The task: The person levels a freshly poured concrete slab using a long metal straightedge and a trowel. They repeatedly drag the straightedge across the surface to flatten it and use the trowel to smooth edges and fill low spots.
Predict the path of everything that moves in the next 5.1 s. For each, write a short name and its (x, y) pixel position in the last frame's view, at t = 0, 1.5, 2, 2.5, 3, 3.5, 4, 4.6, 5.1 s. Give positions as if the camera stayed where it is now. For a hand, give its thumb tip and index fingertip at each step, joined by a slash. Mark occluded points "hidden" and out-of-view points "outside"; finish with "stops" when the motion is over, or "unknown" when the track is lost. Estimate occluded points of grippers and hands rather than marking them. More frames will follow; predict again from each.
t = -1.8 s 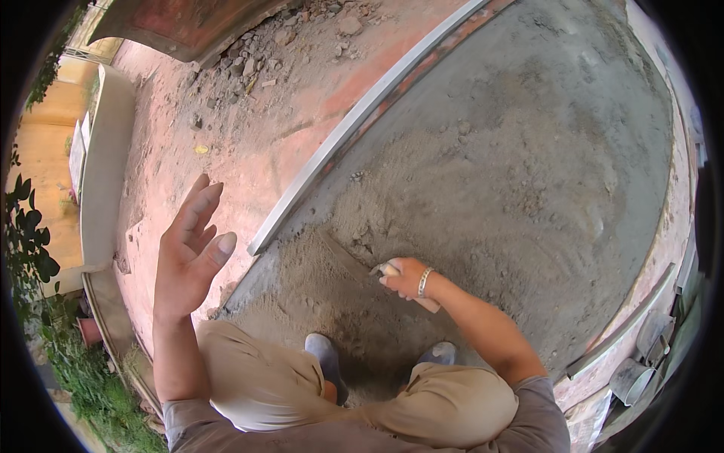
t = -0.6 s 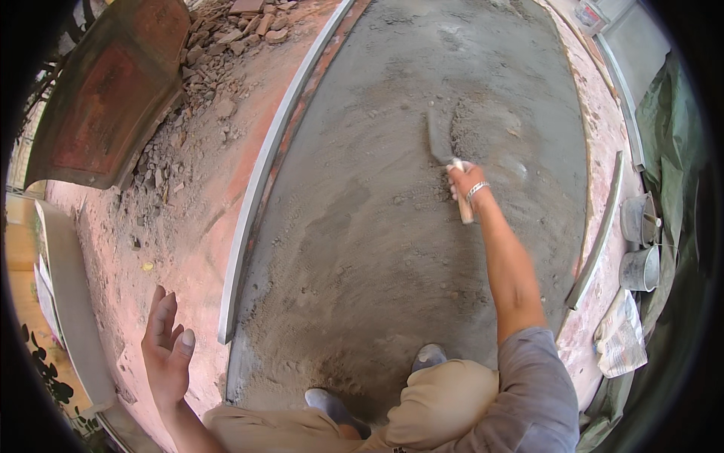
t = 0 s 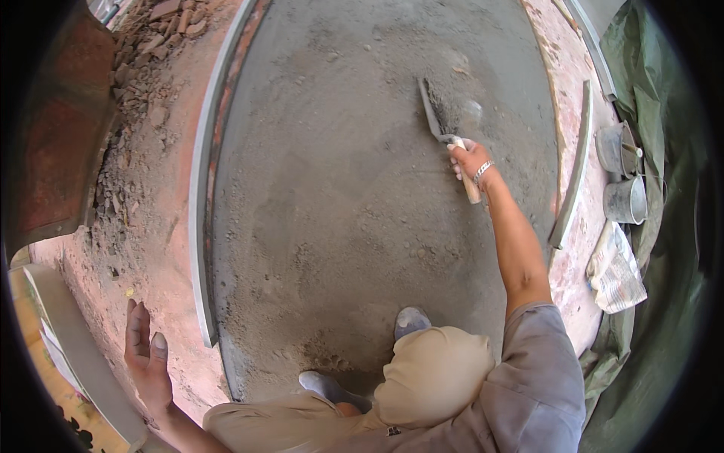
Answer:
pointed trowel with wooden handle: (441, 134) (528, 191) (446, 98) (332, 76) (288, 130) (399, 59) (513, 120) (534, 190) (455, 134)
left hand: (158, 336)/(137, 307) (272, 276)/(256, 246) (324, 241)/(300, 205) (325, 244)/(304, 206) (327, 243)/(304, 206) (320, 243)/(300, 207) stops
right hand: (446, 154)/(447, 156) (519, 195)/(515, 201) (438, 107)/(433, 113) (332, 95)/(344, 92) (305, 139)/(310, 131) (397, 73)/(400, 71) (515, 130)/(516, 131) (534, 197)/(529, 203) (455, 147)/(458, 153)

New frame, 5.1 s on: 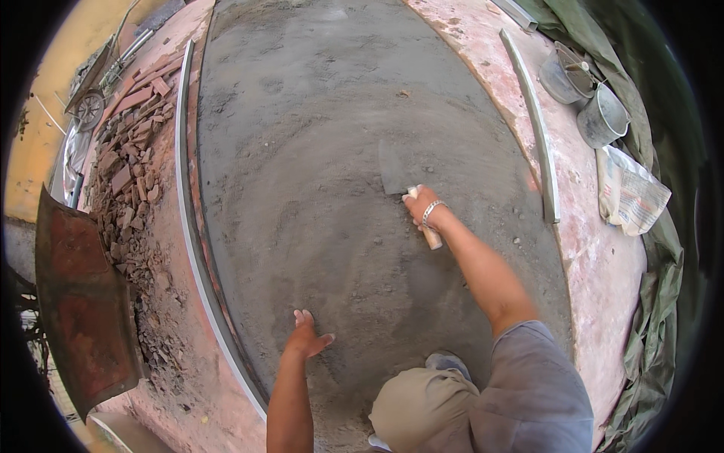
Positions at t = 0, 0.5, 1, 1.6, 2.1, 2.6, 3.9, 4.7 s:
pointed trowel with wooden handle: (400, 185) (373, 252) (527, 209) (420, 261) (446, 254) (520, 248) (566, 319) (548, 259)
left hand: (333, 339)/(303, 312) (335, 333)/(305, 310) (330, 339)/(301, 311) (330, 338)/(302, 312) (327, 336)/(300, 310) (324, 334)/(295, 308) (313, 319)/(290, 300) (321, 324)/(293, 303)
right hand: (405, 197)/(413, 198) (387, 258)/(397, 262) (519, 242)/(529, 237) (417, 294)/(426, 279) (445, 274)/(454, 271) (518, 262)/(520, 266) (554, 334)/(557, 336) (544, 268)/(546, 268)

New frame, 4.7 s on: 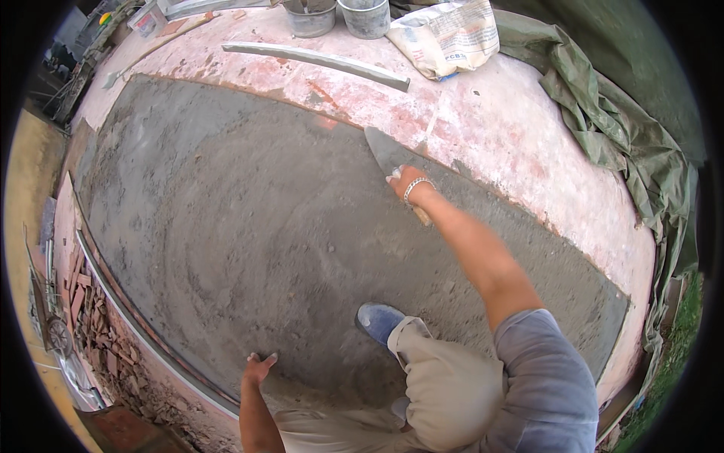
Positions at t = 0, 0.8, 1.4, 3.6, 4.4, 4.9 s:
pointed trowel with wooden handle: (390, 164) (498, 239) (475, 258) (269, 276) (163, 255) (168, 292)
left hand: (275, 355)/(254, 354) (270, 355)/(252, 353) (279, 358)/(252, 354) (260, 369)/(251, 366) (254, 352)/(238, 352) (255, 352)/(240, 353)
right hand: (389, 175)/(400, 172) (505, 249)/(508, 255) (479, 270)/(470, 281) (296, 267)/(289, 263) (168, 247)/(168, 242) (173, 285)/(176, 280)

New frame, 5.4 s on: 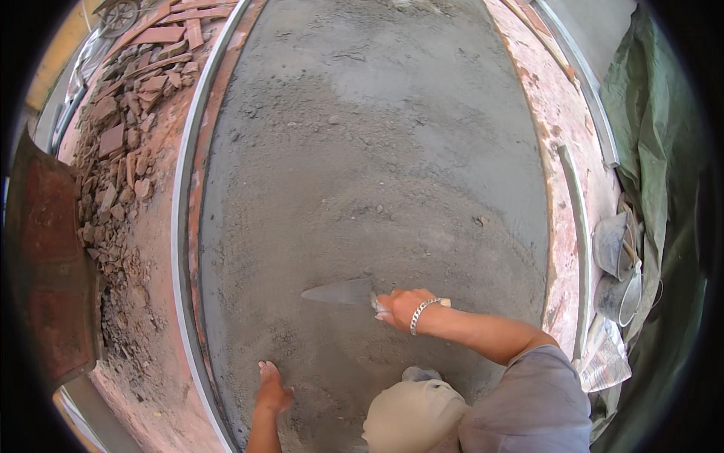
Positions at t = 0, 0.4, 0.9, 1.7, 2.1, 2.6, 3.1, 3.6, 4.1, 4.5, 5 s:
pointed trowel with wooden handle: (360, 294) (450, 198) (470, 251) (527, 242) (437, 195) (391, 204) (437, 273) (546, 346) (586, 348) (574, 334) (555, 382)
shorter metal straightedge: (584, 249) (584, 249) (584, 249) (584, 249) (584, 249) (584, 249) (584, 249) (584, 249) (583, 260) (569, 257) (569, 193)
left hand: (292, 390)/(267, 363) (293, 390)/(264, 362) (292, 391)/(262, 362) (293, 391)/(263, 362) (305, 389)/(274, 361) (303, 383)/(274, 357) (301, 377)/(272, 357) (324, 406)/(302, 387) (258, 412)/(242, 394) (281, 419)/(262, 401) (332, 449)/(306, 427)
right hand: (384, 306)/(386, 290) (454, 232)/(463, 225) (481, 274)/(487, 260) (523, 253)/(527, 257) (451, 236)/(458, 224) (422, 216)/(423, 195) (459, 299)/(466, 283) (533, 370)/(544, 366) (577, 372)/(580, 369) (554, 356)/(565, 353) (519, 337)/(526, 325)

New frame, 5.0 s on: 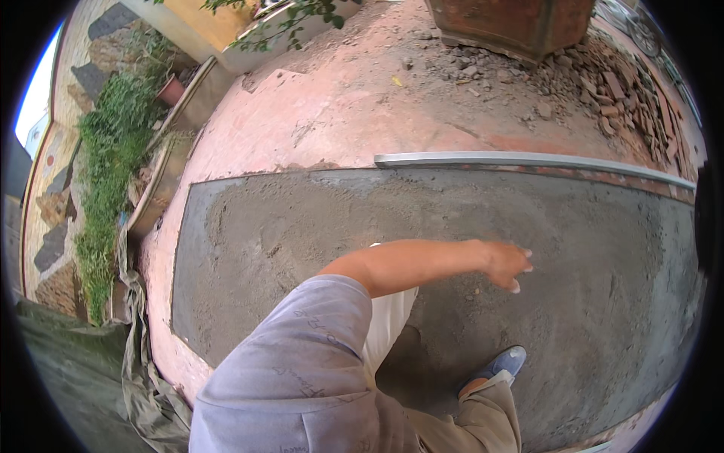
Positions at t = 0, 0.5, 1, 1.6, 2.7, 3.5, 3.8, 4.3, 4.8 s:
pointed trowel with wooden handle: outside (620, 369) (356, 199) (369, 195) (459, 287) (448, 301) stops
long aluminum straightedge: (554, 160) (554, 160) (554, 160) (554, 160) (554, 160) (554, 160) (542, 181) (522, 175) (488, 146)
shorter metal straightedge: (593, 448) (586, 202) (287, 204) (121, 256) (247, 312) (238, 217) (238, 217) hidden hidden
left hand: (513, 289)/(527, 265) (531, 243)/(538, 240) (255, 208)/(271, 207) (146, 265)/(147, 266) (262, 334)/(257, 333) (275, 240)/(274, 231) (325, 177)/(328, 166) (433, 170)/(436, 157) (382, 149)/(386, 139)
right hand: (489, 442)/(495, 447) (572, 404)/(588, 400) (445, 233)/(426, 195) (412, 213)/(417, 195) (461, 313)/(477, 312) (477, 180)/(482, 166) (476, 161)/(475, 157) (368, 167)/(372, 159) (454, 309)/(474, 305)

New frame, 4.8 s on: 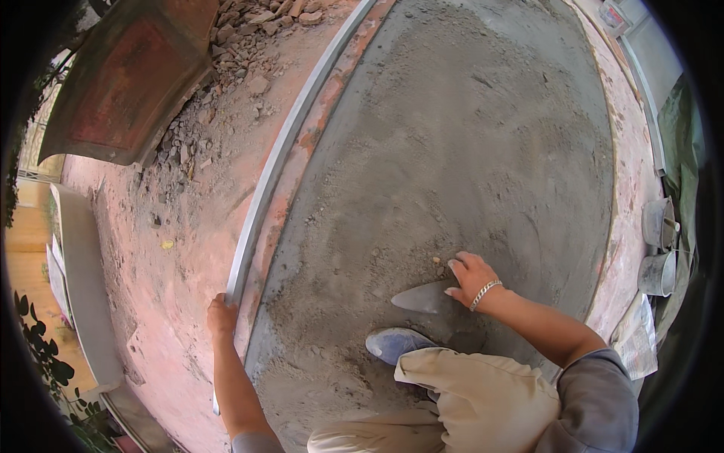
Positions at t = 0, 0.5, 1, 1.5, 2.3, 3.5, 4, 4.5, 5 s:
pointed trowel with wooden handle: (432, 298) (441, 297) (440, 297) (440, 298) (441, 297) (442, 297) (445, 296) (448, 296) (453, 286)
long aluminum straightedge: (271, 170) (268, 173) (269, 170) (273, 170) (258, 222) (257, 217) (258, 220) (257, 233) (252, 269)
left hand: (234, 304)/(224, 294) (240, 277)/(230, 267) (227, 350)/(219, 347) (243, 281)/(231, 272) (239, 313)/(230, 306) (235, 334)/(226, 331) (236, 333)/(225, 327) (238, 333)/(226, 326) (239, 330)/(238, 328)
right hand: (448, 292)/(451, 267) (472, 309)/(472, 297) (472, 311)/(471, 298) (470, 311)/(470, 299) (469, 311)/(470, 299) (469, 309)/(468, 297) (471, 310)/(471, 296) (475, 308)/(473, 294) (487, 299)/(483, 284)

